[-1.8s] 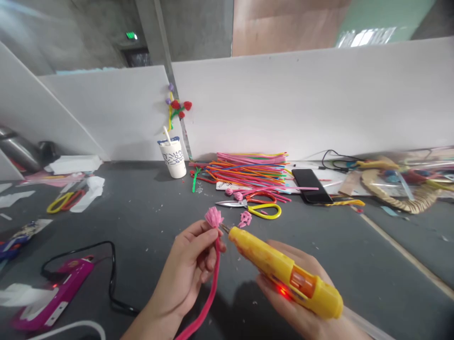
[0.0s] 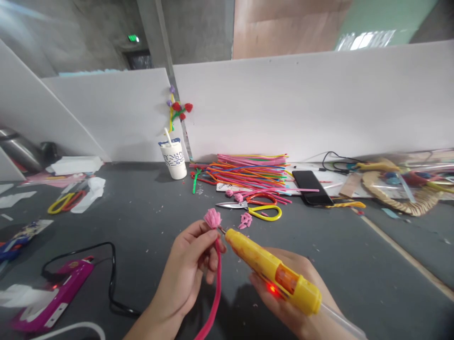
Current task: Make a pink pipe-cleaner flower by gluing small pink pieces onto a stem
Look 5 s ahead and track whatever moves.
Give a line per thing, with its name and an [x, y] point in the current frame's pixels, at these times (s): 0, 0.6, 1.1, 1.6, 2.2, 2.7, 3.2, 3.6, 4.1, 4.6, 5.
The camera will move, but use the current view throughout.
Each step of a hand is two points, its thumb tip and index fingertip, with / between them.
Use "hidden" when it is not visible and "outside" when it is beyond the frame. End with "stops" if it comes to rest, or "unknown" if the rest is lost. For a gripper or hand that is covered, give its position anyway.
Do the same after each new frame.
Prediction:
yellow hot glue gun: [273, 271] [227, 279] [236, 285] stops
pink pipe-cleaner flower with stem: [214, 224] [211, 221] [215, 223] [219, 226] [230, 235] [230, 234] [231, 235] [229, 236] [232, 238] stops
left hand: [222, 230]/[220, 239] [219, 229]/[216, 239] [223, 230]/[220, 238] [225, 231]/[225, 238] [235, 241]/[236, 255] [236, 241]/[236, 256] [237, 243]/[237, 257] [232, 243]/[233, 253] [233, 249]/[233, 257] [233, 248]/[231, 262] [233, 249]/[234, 258]
right hand: [254, 267]/[269, 290] [231, 296]/[236, 277] [237, 229]/[239, 226] [239, 226]/[233, 226] [238, 230]/[234, 237] [238, 228]/[233, 236] [240, 232]/[233, 236] [247, 240]/[237, 243] [244, 237]/[240, 244] [241, 234]/[241, 244] [241, 240]/[241, 248]

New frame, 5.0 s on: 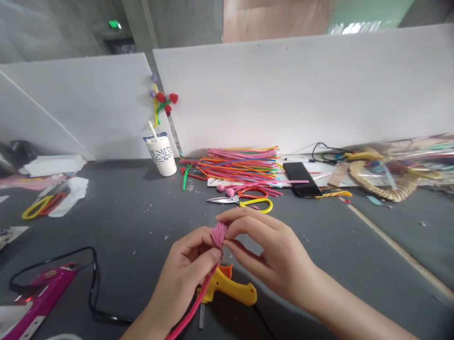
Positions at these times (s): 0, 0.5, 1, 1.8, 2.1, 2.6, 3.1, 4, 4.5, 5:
pink pipe-cleaner flower with stem: [219, 237] [218, 236] [213, 241] [216, 239] [216, 239] [217, 237] [219, 234] [239, 228] [238, 229] [236, 232]
left hand: [221, 247]/[222, 257] [220, 245]/[217, 228] [207, 249]/[214, 234] [213, 250]/[220, 233] [214, 248]/[220, 235] [216, 252]/[221, 232] [220, 246]/[220, 228] [209, 239]/[210, 230] [203, 231]/[200, 261] [210, 232]/[218, 254]
right hand: [228, 239]/[226, 247] [224, 240]/[223, 249] [229, 249]/[219, 252] [228, 241]/[221, 252] [227, 242]/[222, 251] [227, 242]/[222, 251] [229, 240]/[221, 242] [236, 232]/[229, 224] [237, 232]/[231, 226] [235, 236]/[226, 228]

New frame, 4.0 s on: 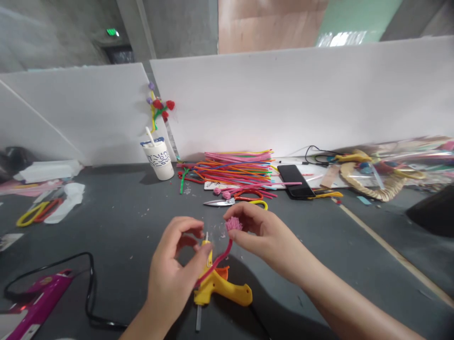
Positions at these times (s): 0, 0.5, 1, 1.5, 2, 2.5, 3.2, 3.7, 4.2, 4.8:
pink pipe-cleaner flower with stem: [233, 230] [232, 231] [230, 233] [217, 236] [215, 236] [213, 238] [214, 237] [213, 236] [217, 242] [216, 243]
left hand: [205, 241]/[206, 232] [199, 234]/[196, 263] [205, 234]/[213, 255] [219, 245]/[212, 228] [220, 245]/[215, 224] [218, 245]/[214, 229] [221, 243]/[217, 228] [219, 243]/[216, 229] [212, 246]/[203, 226] [213, 248]/[208, 240]
right hand: [231, 233]/[224, 225] [231, 233]/[225, 228] [230, 237]/[221, 230] [227, 234]/[221, 226] [223, 237]/[213, 242] [223, 240]/[217, 249] [222, 236]/[219, 249] [222, 242]/[218, 250] [221, 236]/[213, 238] [222, 241]/[217, 244]

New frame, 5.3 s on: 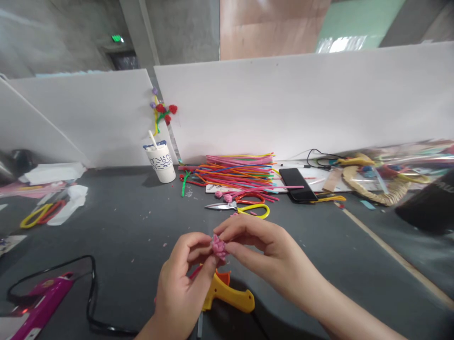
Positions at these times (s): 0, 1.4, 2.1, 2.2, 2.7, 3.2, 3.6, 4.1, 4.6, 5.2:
yellow hot glue gun: [220, 290] [220, 290] [220, 290] [220, 290] [220, 290] [214, 286] [222, 269] [266, 271] [262, 275] [261, 277]
pink pipe-cleaner flower with stem: [219, 247] [218, 246] [228, 246] [228, 250] [220, 250] [212, 241] [197, 232] [198, 230] [202, 230] [202, 231]
left hand: [213, 251]/[212, 244] [214, 252]/[226, 255] [226, 253]/[237, 255] [226, 254]/[238, 258] [219, 240]/[226, 240] [215, 246]/[209, 230] [199, 235]/[196, 225] [200, 230]/[197, 216] [201, 232]/[199, 219] [202, 232]/[199, 219]
right hand: [224, 245]/[219, 250] [223, 247]/[220, 252] [228, 238]/[228, 237] [229, 239]/[226, 238] [227, 232]/[220, 231] [226, 309]/[219, 286] [242, 281]/[227, 270] [240, 274]/[252, 293] [238, 272]/[248, 295] [235, 279]/[253, 299]

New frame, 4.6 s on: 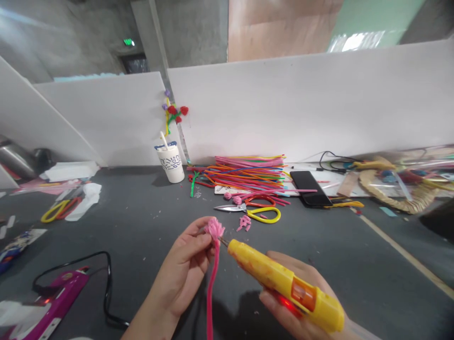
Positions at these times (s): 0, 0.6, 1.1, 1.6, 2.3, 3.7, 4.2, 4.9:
yellow hot glue gun: [284, 282] [282, 285] [279, 285] [279, 284] [259, 269] [237, 292] stops
pink pipe-cleaner flower with stem: [216, 232] [216, 233] [216, 232] [216, 232] [202, 224] [216, 232] [226, 238] [228, 242]
small pink pipe-cleaner piece: hidden hidden hidden hidden hidden [237, 230] [233, 245] [231, 244]
left hand: [216, 234]/[212, 221] [216, 234]/[213, 221] [217, 235]/[213, 222] [215, 233]/[212, 221] [199, 222]/[197, 213] [217, 233]/[216, 223] [225, 238]/[223, 228] [230, 243]/[230, 232]
right hand: [255, 277]/[265, 302] [252, 284]/[270, 306] [255, 280]/[268, 303] [254, 283]/[266, 304] [246, 281]/[261, 286] [239, 226]/[237, 228] [236, 243]/[236, 247] [236, 239]/[234, 247]

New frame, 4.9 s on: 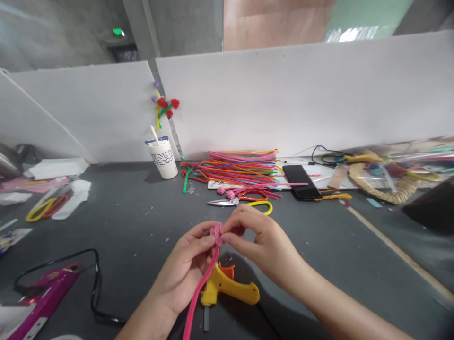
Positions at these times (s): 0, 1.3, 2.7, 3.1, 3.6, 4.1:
pink pipe-cleaner flower with stem: [217, 235] [217, 233] [209, 267] [216, 263] [230, 233] [232, 226]
left hand: [219, 236]/[219, 225] [224, 243]/[223, 225] [215, 257]/[204, 258] [217, 256]/[211, 253] [217, 234]/[220, 240] [211, 226]/[213, 229]
right hand: [225, 232]/[222, 240] [227, 233]/[224, 242] [241, 277]/[214, 247] [226, 271]/[205, 254] [230, 236]/[223, 228] [230, 231]/[225, 222]

